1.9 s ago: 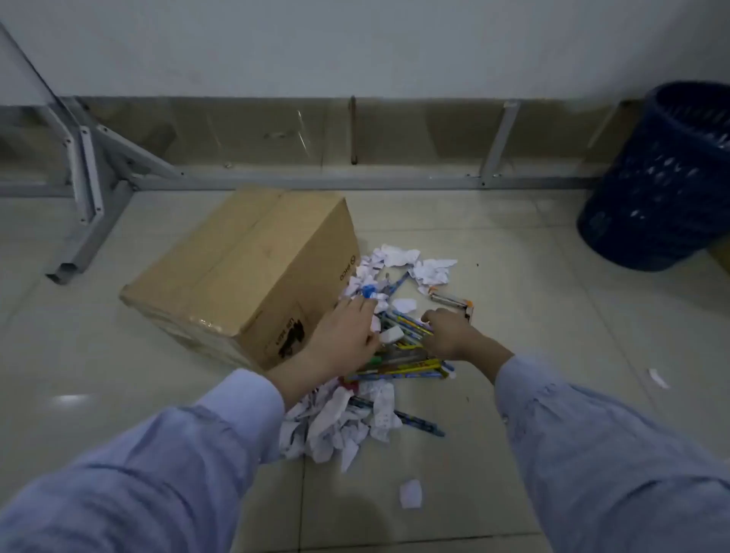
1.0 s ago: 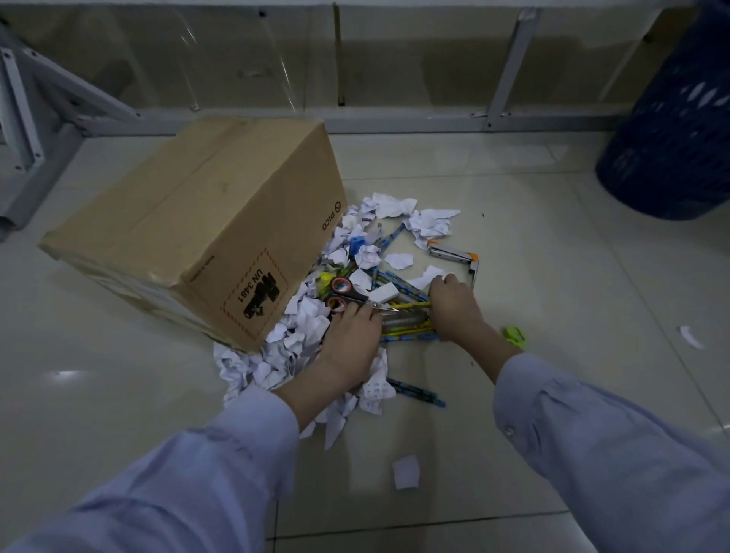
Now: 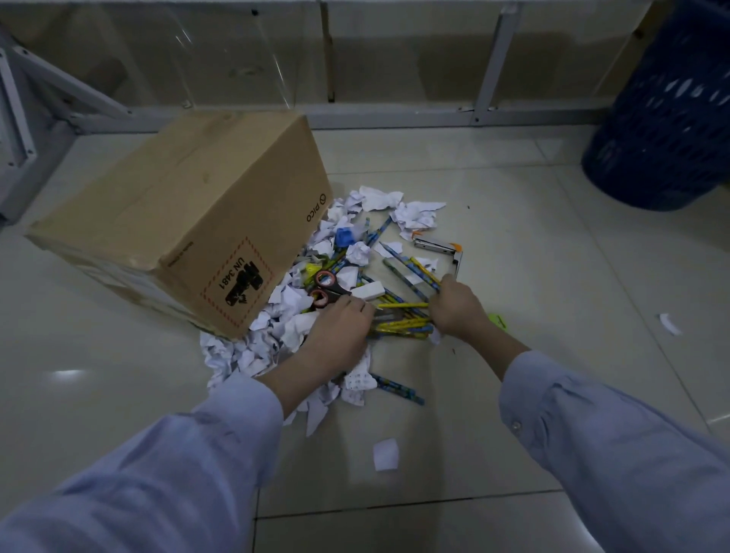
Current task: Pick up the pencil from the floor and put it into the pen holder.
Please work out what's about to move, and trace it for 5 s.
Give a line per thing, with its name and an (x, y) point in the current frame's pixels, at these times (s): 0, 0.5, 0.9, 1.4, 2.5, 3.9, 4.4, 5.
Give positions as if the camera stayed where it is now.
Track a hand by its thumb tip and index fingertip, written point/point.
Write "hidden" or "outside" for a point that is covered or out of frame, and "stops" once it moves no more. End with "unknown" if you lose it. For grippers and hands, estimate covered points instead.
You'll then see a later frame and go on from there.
bunch of blue and yellow pencils: (433, 291) (411, 292) (414, 287) (407, 291) (422, 292) (443, 287) (462, 290) (442, 305)
bunch of blue and yellow pencils: (386, 326) (386, 328) (391, 334) (397, 339) (401, 386) (365, 253) (385, 265) (360, 240)
left hand: (360, 326)/(368, 305) (365, 330)/(375, 318) (376, 326)/(379, 311) (382, 333)/(392, 315) (384, 383)/(390, 371) (369, 263)/(365, 268) (382, 270)/(378, 276) (367, 237)/(350, 257)
right hand: (434, 295)/(442, 295) (391, 296)/(405, 291) (377, 290)/(408, 289) (387, 296)/(400, 290) (413, 300)/(413, 283) (434, 294)/(454, 301) (448, 302)/(465, 306) (427, 310)/(433, 323)

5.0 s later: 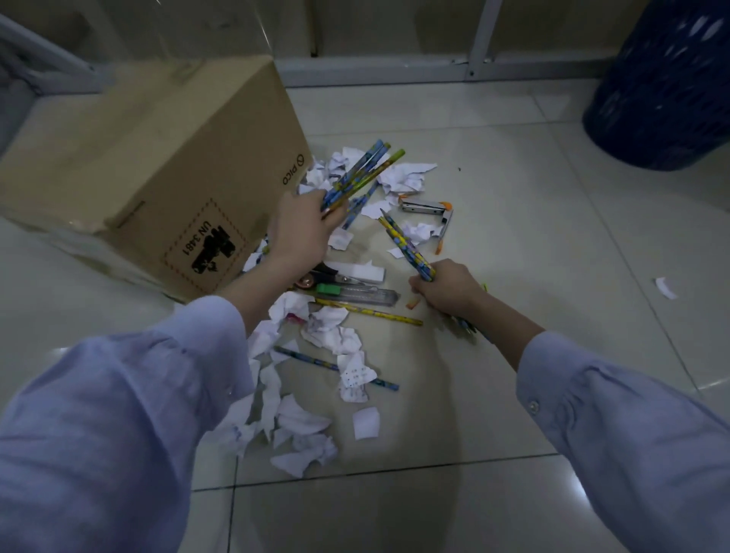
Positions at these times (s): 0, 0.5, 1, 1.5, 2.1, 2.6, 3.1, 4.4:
bunch of blue and yellow pencils: (427, 271) (389, 282) (389, 291) (394, 298) (399, 288) (502, 223) outside hidden
bunch of blue and yellow pencils: (333, 200) (299, 296) (307, 355) (312, 362) (297, 342) (335, 221) (426, 44) hidden
left hand: (343, 197)/(324, 220) (304, 304)/(303, 303) (314, 360)/(315, 343) (316, 365)/(321, 343) (288, 342)/(306, 323) (352, 222)/(359, 218) (457, 16)/(464, 38) unknown
right hand: (410, 278)/(417, 290) (370, 311)/(380, 301) (369, 318)/(384, 291) (374, 319)/(389, 293) (383, 311)/(393, 302) (484, 202)/(484, 211) outside unknown

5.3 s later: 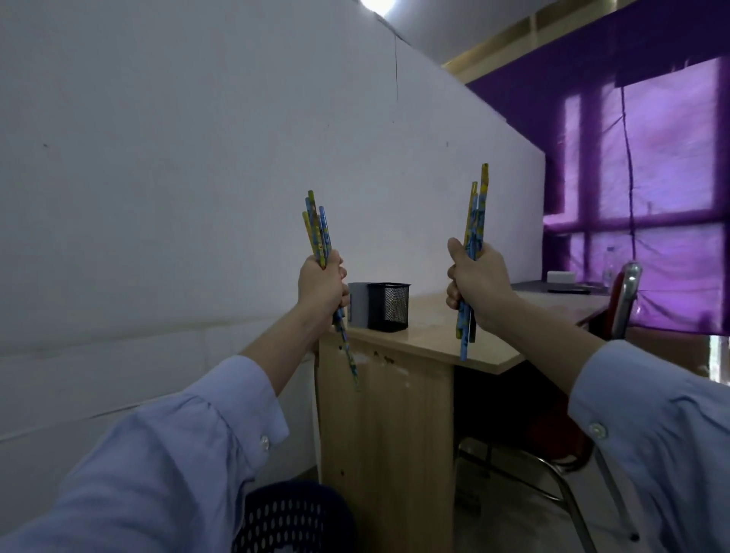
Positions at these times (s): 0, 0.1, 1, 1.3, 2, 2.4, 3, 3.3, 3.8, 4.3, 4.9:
bunch of blue and yellow pencils: (472, 262) (480, 245) (417, 227) (409, 241) (398, 276) (391, 279) stops
bunch of blue and yellow pencils: (327, 268) (332, 259) (351, 210) (365, 234) (378, 268) (385, 272) (385, 277) stops
left hand: (332, 250)/(339, 264) (335, 241)/(342, 255) (351, 198)/(353, 202) (368, 225)/(369, 232) (387, 243)/(370, 244) (372, 247)/(382, 252) (386, 248)/(390, 257) (374, 245)/(380, 252) (370, 246)/(372, 255) (375, 245)/(375, 255) (360, 241)/(363, 241)
right hand: (452, 238)/(460, 258) (461, 221)/(465, 240) (421, 206)/(421, 213) (410, 224)/(409, 229) (407, 230)/(416, 241) (399, 238)/(400, 219) (386, 233)/(392, 254) (435, 219)/(434, 239) (418, 222)/(430, 234) (403, 236)/(403, 234) (400, 240)/(399, 229)

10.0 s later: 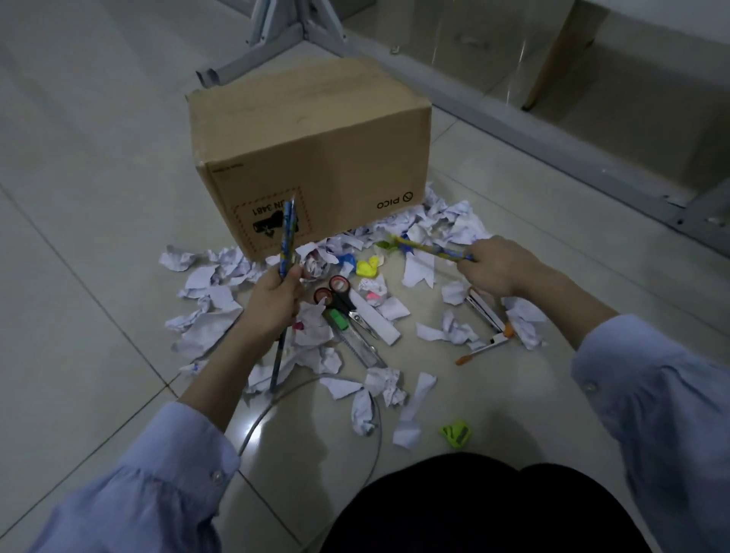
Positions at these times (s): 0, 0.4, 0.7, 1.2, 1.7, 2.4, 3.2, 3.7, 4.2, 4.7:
bunch of mostly blue pencils: (285, 274) (289, 289) (264, 269) (292, 103) hidden hidden hidden hidden hidden hidden
bunch of mostly yellow pencils: (456, 254) (505, 268) (520, 273) (678, 276) hidden hidden hidden hidden hidden hidden
left hand: (295, 264)/(303, 280) (306, 258)/(304, 286) (290, 241)/(304, 264) (347, 122)/(361, 156) unknown
right hand: (460, 259)/(481, 275) (497, 275)/(501, 284) (514, 289)/(506, 285) outside/(609, 237) unknown

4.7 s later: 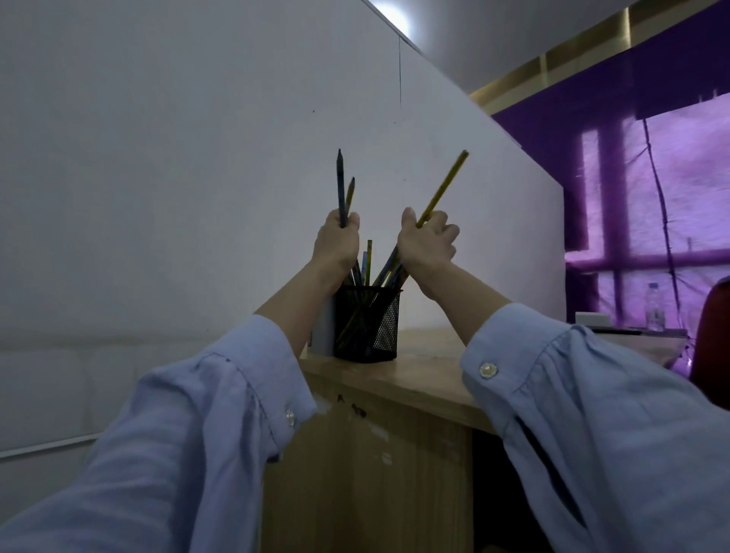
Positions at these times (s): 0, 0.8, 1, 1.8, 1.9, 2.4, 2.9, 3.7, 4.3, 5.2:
bunch of mostly blue pencils: (346, 228) (328, 234) (333, 229) (341, 247) (341, 247) (348, 242) (350, 246) (356, 268) (354, 279) (358, 284)
bunch of mostly yellow pencils: (411, 242) (392, 258) (395, 258) (386, 270) (389, 282) stops
left hand: (353, 212)/(352, 212) (335, 198)/(339, 219) (322, 174)/(343, 197) (347, 239)/(349, 243) (350, 241)/(352, 245) (361, 242)/(365, 253) (360, 246)/(369, 253) (359, 218)/(350, 225) (350, 241)/(349, 239) (326, 262)/(299, 233)
right hand: (412, 207)/(425, 218) (381, 249)/(379, 266) (392, 252)/(390, 266) (380, 251)/(396, 216) (379, 231)/(390, 184) (348, 182)/(322, 149) (370, 185)/(350, 161) (408, 206)/(418, 174) (390, 204)/(390, 234) (418, 187)/(418, 178)

